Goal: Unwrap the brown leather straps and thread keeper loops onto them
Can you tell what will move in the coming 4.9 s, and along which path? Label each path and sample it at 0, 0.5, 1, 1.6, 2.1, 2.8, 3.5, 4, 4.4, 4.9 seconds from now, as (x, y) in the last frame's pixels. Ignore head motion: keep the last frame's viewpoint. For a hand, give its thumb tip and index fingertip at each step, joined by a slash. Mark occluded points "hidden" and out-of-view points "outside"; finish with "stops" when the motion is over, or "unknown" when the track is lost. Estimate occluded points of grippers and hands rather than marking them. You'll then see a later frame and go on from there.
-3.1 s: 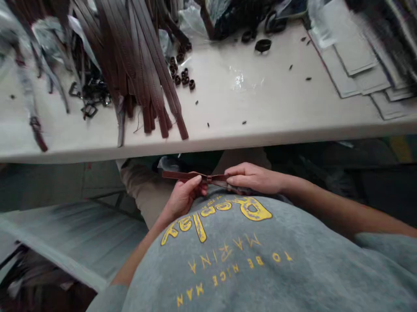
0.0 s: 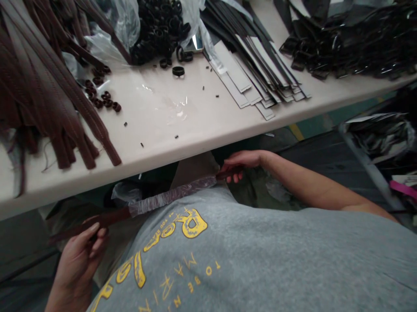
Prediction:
brown leather strap in plastic sleeve: (166, 198) (158, 202) (158, 202) (183, 190) (153, 196) (157, 200) (157, 206) (157, 205) stops
right hand: (223, 162)/(221, 176) (231, 177)/(225, 178) (232, 178)/(233, 178) (234, 170)/(235, 175) (162, 200)/(163, 201) (163, 206)/(153, 195) (154, 209)/(165, 204) (157, 207)/(168, 205) stops

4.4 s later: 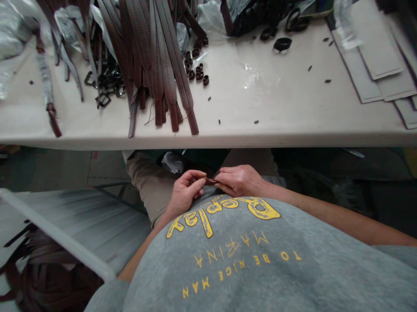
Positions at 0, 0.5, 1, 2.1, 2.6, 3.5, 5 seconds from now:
brown leather strap in plastic sleeve: (214, 182) (213, 180) (210, 176) (209, 176) (208, 176) (209, 177) (213, 168)
small brown keeper loop: hidden (193, 175) (198, 174) (203, 173) (200, 173) (201, 175) hidden
left hand: (208, 180)/(206, 177) (180, 163)/(196, 158) (196, 167)/(200, 156) (201, 170)/(203, 167) (207, 177)/(207, 171) (200, 173)/(200, 168) (175, 170)/(179, 157)
right hand: (215, 184)/(218, 185) (215, 181)/(219, 184) (212, 176)/(217, 179) (212, 177)/(213, 180) (211, 180)/(209, 179) (215, 184)/(219, 178) (231, 179)/(239, 183)

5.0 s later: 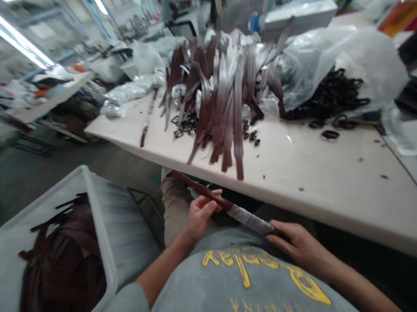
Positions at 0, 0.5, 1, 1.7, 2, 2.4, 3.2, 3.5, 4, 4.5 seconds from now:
brown leather strap in plastic sleeve: (241, 215) (203, 190) (138, 103) (140, 113) stops
brown leather strap: hidden hidden hidden (240, 116) (243, 120) (257, 137) (256, 167) (279, 207) (373, 256) (375, 253)
left hand: (219, 204)/(222, 193) (187, 186)/(186, 174) (119, 64)/(108, 59) (248, 139)/(237, 112) (246, 138)/(238, 121) (265, 141)/(257, 144) (256, 157)/(247, 155) (250, 168)/(246, 168) (311, 198)/(306, 168) (316, 198)/(323, 173)

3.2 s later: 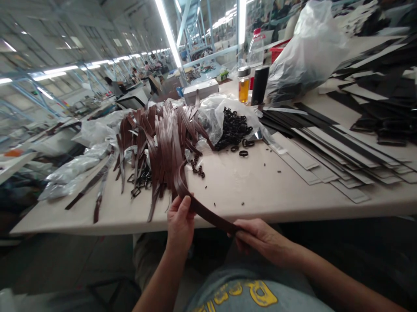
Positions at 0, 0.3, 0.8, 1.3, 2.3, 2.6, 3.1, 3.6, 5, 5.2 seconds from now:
brown leather strap: (194, 205) (228, 230) (280, 244) (282, 239) (268, 241) (267, 239) (258, 234) (205, 216) (246, 233) (246, 234)
clear plastic sleeve: hidden hidden hidden hidden (186, 157) (180, 165) (175, 184) (201, 236) (189, 191) (189, 191)
left hand: (189, 198)/(187, 195) (192, 206)/(194, 205) (240, 212)/(235, 186) (252, 207)/(249, 184) (185, 158)/(185, 159) (171, 160)/(173, 157) (163, 173)/(168, 167) (179, 202)/(180, 196) (190, 192)/(193, 193) (192, 193)/(194, 193)
right hand: (233, 233)/(233, 243) (277, 257)/(283, 269) (270, 234)/(264, 253) (269, 231)/(260, 236) (257, 238)/(256, 248) (254, 231)/(249, 236) (241, 215)/(237, 217) (192, 224)/(200, 226) (246, 234)/(249, 246) (245, 236)/(250, 249)

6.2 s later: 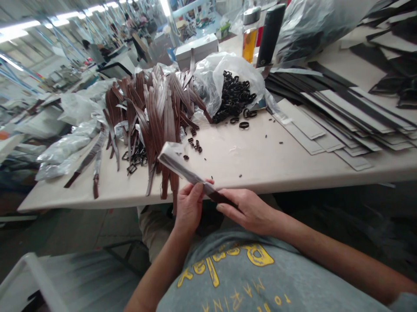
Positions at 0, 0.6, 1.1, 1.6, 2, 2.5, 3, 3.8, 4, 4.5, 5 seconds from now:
brown leather strap: (220, 198) (210, 205) (206, 201) (204, 209) (201, 206) (206, 209) (214, 210) (244, 210) (247, 208) (232, 204) (228, 201)
clear plastic sleeve: (179, 163) (167, 182) (162, 190) (157, 186) (155, 188) (180, 201) (212, 210) (252, 213) (255, 210) hidden hidden
left hand: (200, 183)/(203, 183) (187, 189)/(192, 184) (194, 194)/(197, 190) (186, 194)/(189, 190) (202, 204)/(207, 196) (188, 201)/(192, 190) (178, 197)/(181, 187) (200, 193)/(196, 179) (207, 193)/(201, 179) (223, 201)/(221, 213) (226, 200)/(225, 210)
right hand: (220, 205)/(218, 208) (220, 213)/(226, 223) (219, 213)/(224, 224) (217, 225)/(206, 219) (205, 209)/(213, 221) (215, 212)/(222, 222) (228, 215)/(240, 226) (249, 213)/(259, 227) (251, 211)/(255, 219) (234, 210)/(233, 208) (229, 205)/(231, 209)

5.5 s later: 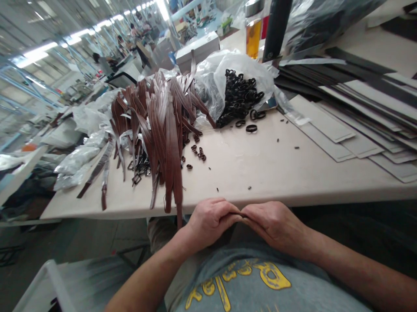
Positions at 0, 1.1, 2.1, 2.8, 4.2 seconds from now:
brown leather strap: (242, 214) (231, 204) (222, 222) (221, 222) (221, 229)
small brown keeper loop: hidden (214, 198) (213, 221) (209, 219) (226, 229)
left hand: (242, 219)/(246, 218) (212, 202)/(211, 194) (216, 226)/(219, 215) (208, 218)/(212, 212) (228, 235)/(228, 223)
right hand: (241, 220)/(249, 227) (231, 208)/(234, 215) (217, 227)/(215, 227) (221, 229)/(231, 234) (226, 234)/(228, 234)

